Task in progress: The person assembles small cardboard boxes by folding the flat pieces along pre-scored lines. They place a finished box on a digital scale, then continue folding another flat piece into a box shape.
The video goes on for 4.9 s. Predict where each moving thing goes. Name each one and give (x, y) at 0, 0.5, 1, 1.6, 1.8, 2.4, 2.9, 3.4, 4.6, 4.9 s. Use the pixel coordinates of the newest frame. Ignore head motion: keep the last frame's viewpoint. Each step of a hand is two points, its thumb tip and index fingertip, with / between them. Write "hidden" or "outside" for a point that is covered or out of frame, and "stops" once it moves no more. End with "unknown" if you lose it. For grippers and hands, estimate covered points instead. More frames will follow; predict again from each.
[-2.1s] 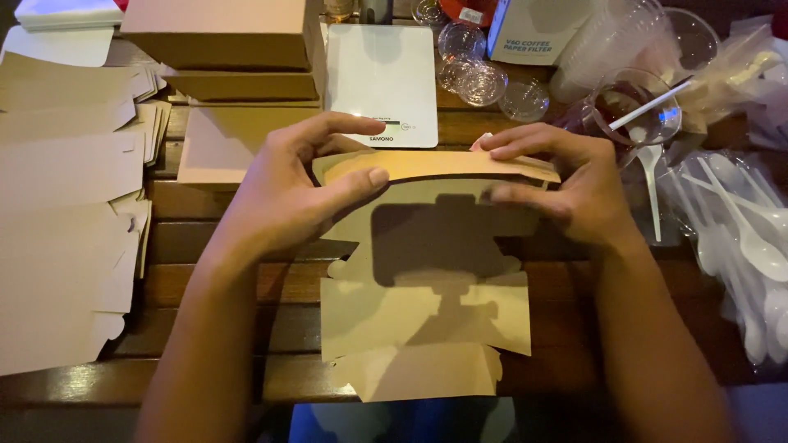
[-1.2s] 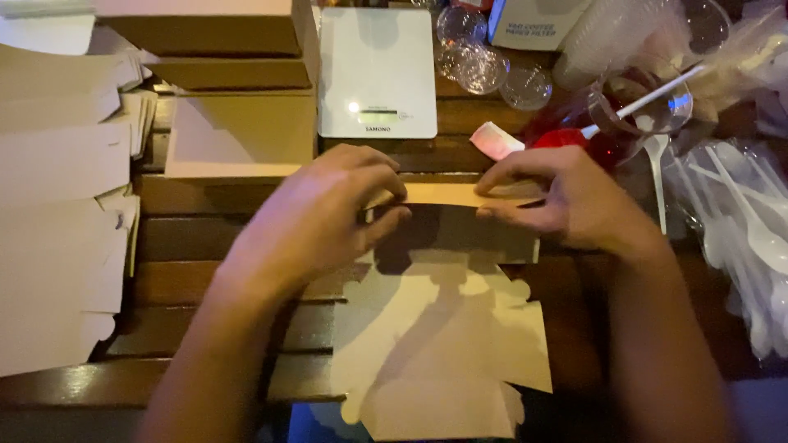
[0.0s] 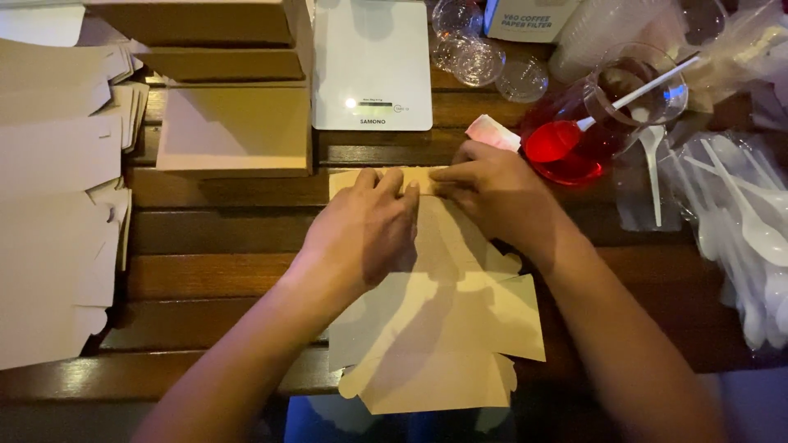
left hand: (400, 231)/(405, 203) (414, 240)/(412, 189) (387, 238)/(380, 208) (365, 227)/(370, 195) (356, 228)/(379, 199) (450, 239)/(426, 194) (444, 230)/(411, 212) (441, 227)/(409, 208) (412, 220)/(393, 206) (406, 220)/(373, 208)
right hand: (441, 190)/(433, 184) (430, 189)/(430, 181) (421, 190)/(429, 175) (397, 206)/(375, 178) (438, 187)/(427, 177) (461, 189)/(450, 179) (458, 190)/(449, 183) (455, 185)/(448, 175) (454, 184)/(446, 181) (473, 188)/(464, 178)

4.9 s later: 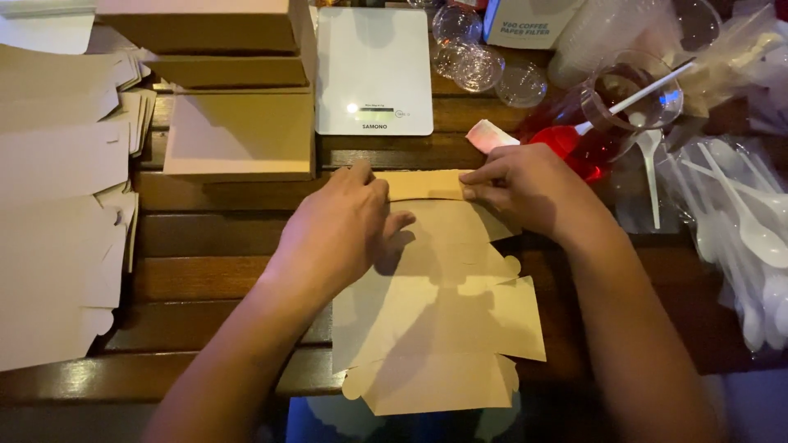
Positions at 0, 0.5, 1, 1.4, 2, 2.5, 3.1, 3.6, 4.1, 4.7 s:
flat brown cardboard box blank: (436, 284) (436, 285) (439, 269) (427, 239) (425, 257) (435, 260) (432, 266) (434, 266) (437, 260) (440, 267)
left hand: (408, 225)/(375, 213) (393, 218)/(401, 144) (466, 258)/(459, 223) (460, 302)/(480, 257) (470, 310)/(481, 291) (476, 310)/(455, 278) (406, 317)/(409, 267) (417, 312)/(418, 269) (415, 254)/(415, 235) (413, 304)/(413, 274)
right hand: (473, 193)/(464, 184) (449, 207)/(440, 162) (468, 158)/(463, 145) (474, 148)/(470, 141) (501, 257)/(473, 193) (460, 253)/(446, 231) (482, 203)/(474, 193) (497, 205)/(485, 192) (533, 203)/(503, 185) (494, 221)/(486, 213)

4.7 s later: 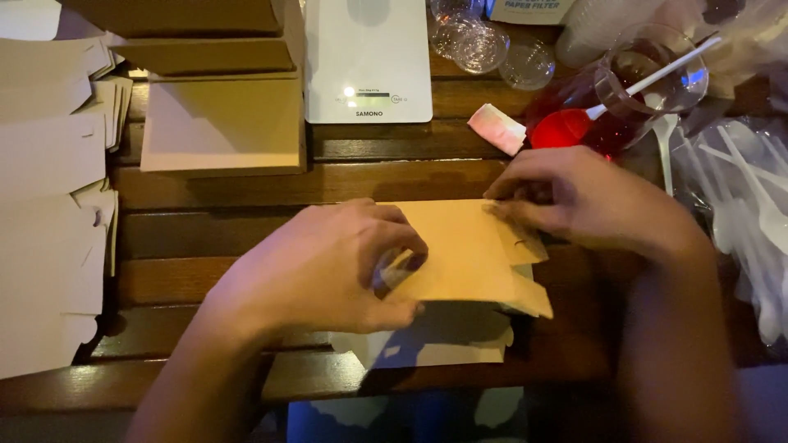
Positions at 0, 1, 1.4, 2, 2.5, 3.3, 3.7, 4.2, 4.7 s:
left hand: (413, 308)/(412, 274) (409, 288)/(414, 236) (409, 289)/(413, 273) (424, 299)/(387, 251) (426, 303)/(386, 250) (385, 303)/(364, 235) (387, 305)/(357, 229) (385, 304)/(366, 235) (383, 306)/(365, 238)
right hand: (499, 215)/(490, 206) (424, 234)/(409, 215) (415, 229)/(374, 213) (481, 235)/(467, 211) (440, 226)/(429, 224) (467, 259)/(462, 223) (395, 252)/(405, 239) (404, 267)/(402, 215) (476, 271)/(478, 219)

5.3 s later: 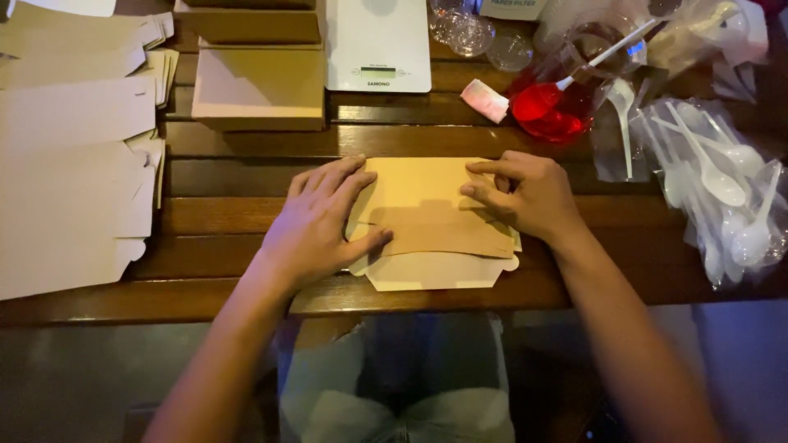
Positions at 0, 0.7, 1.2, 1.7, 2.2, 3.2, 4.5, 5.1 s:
flat brown cardboard box blank: (431, 214) (432, 215) (433, 213) (430, 214) (429, 214) (429, 213) (419, 196) (417, 202)
left hand: (385, 237)/(373, 181) (386, 237)/(376, 175) (384, 237)/(378, 172) (389, 241)/(359, 147) (392, 238)/(350, 139) (395, 242)/(352, 137) (370, 208)/(323, 122) (354, 196)/(318, 120)
right hand: (466, 188)/(470, 169) (468, 179)/(468, 170) (470, 175)/(469, 168) (448, 192)/(442, 171) (403, 202)/(412, 184) (421, 216)/(428, 164) (459, 114)/(452, 95) (436, 125)/(434, 100)

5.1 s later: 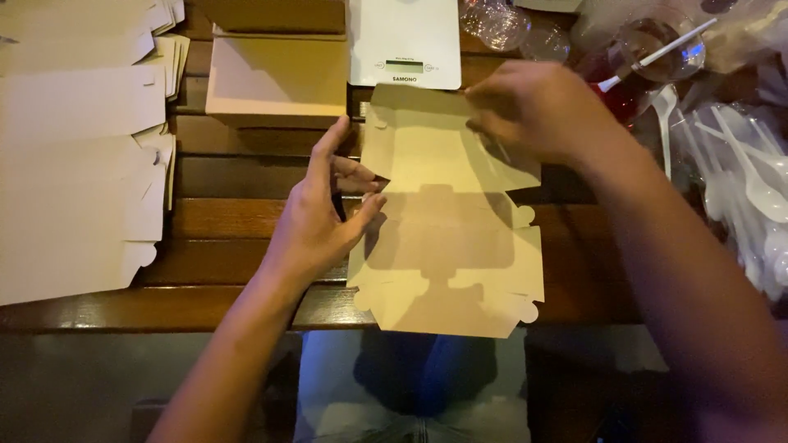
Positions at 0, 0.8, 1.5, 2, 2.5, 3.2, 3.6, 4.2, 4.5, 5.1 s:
flat brown cardboard box blank: (447, 209) (461, 219) (472, 236) (475, 240) (475, 215) (466, 207) (463, 207) stops
left hand: (380, 202)/(345, 118) (352, 274)/(391, 247) (398, 324)/(397, 315) (403, 381)/(414, 271) (412, 248)/(409, 225) (414, 253)/(429, 213) (424, 251)/(424, 215) (411, 260)/(415, 214) (408, 262)/(400, 169) (405, 264)/(395, 168)
right hand: (469, 125)/(467, 98) (550, 275)/(521, 265) (543, 321)/(526, 278) (559, 325)/(520, 283) (549, 242)/(558, 253) (513, 223)/(525, 200) (440, 250)/(433, 222) (508, 263)/(501, 228) (445, 252)/(439, 225) (514, 268)/(506, 225)

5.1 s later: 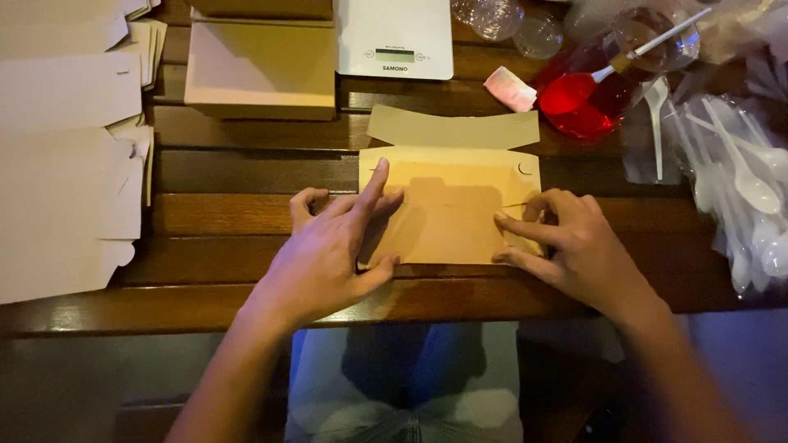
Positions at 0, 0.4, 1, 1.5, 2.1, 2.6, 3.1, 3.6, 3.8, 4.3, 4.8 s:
flat brown cardboard box blank: (451, 201) (452, 199) (449, 200) (450, 200) (452, 201) (450, 202) (450, 203) (455, 205) (450, 205) (451, 222) (449, 209)
left hand: (395, 262)/(384, 163) (394, 264)/(384, 165) (394, 265)/(383, 163) (392, 266)/(382, 165) (394, 267)/(382, 165) (394, 266)/(384, 165) (390, 268)/(381, 173) (409, 272)/(337, 149) (404, 276)/(318, 145) (391, 314)/(407, 258) (412, 327)/(418, 312)
right hand: (505, 263)/(497, 221) (415, 253)/(410, 220) (499, 263)/(495, 218) (428, 256)/(420, 220) (424, 251)/(415, 220) (509, 259)/(504, 215) (447, 201)/(449, 147) (467, 203)/(468, 170) (503, 221)/(493, 209) (468, 319)/(471, 324) (497, 330)/(484, 301)

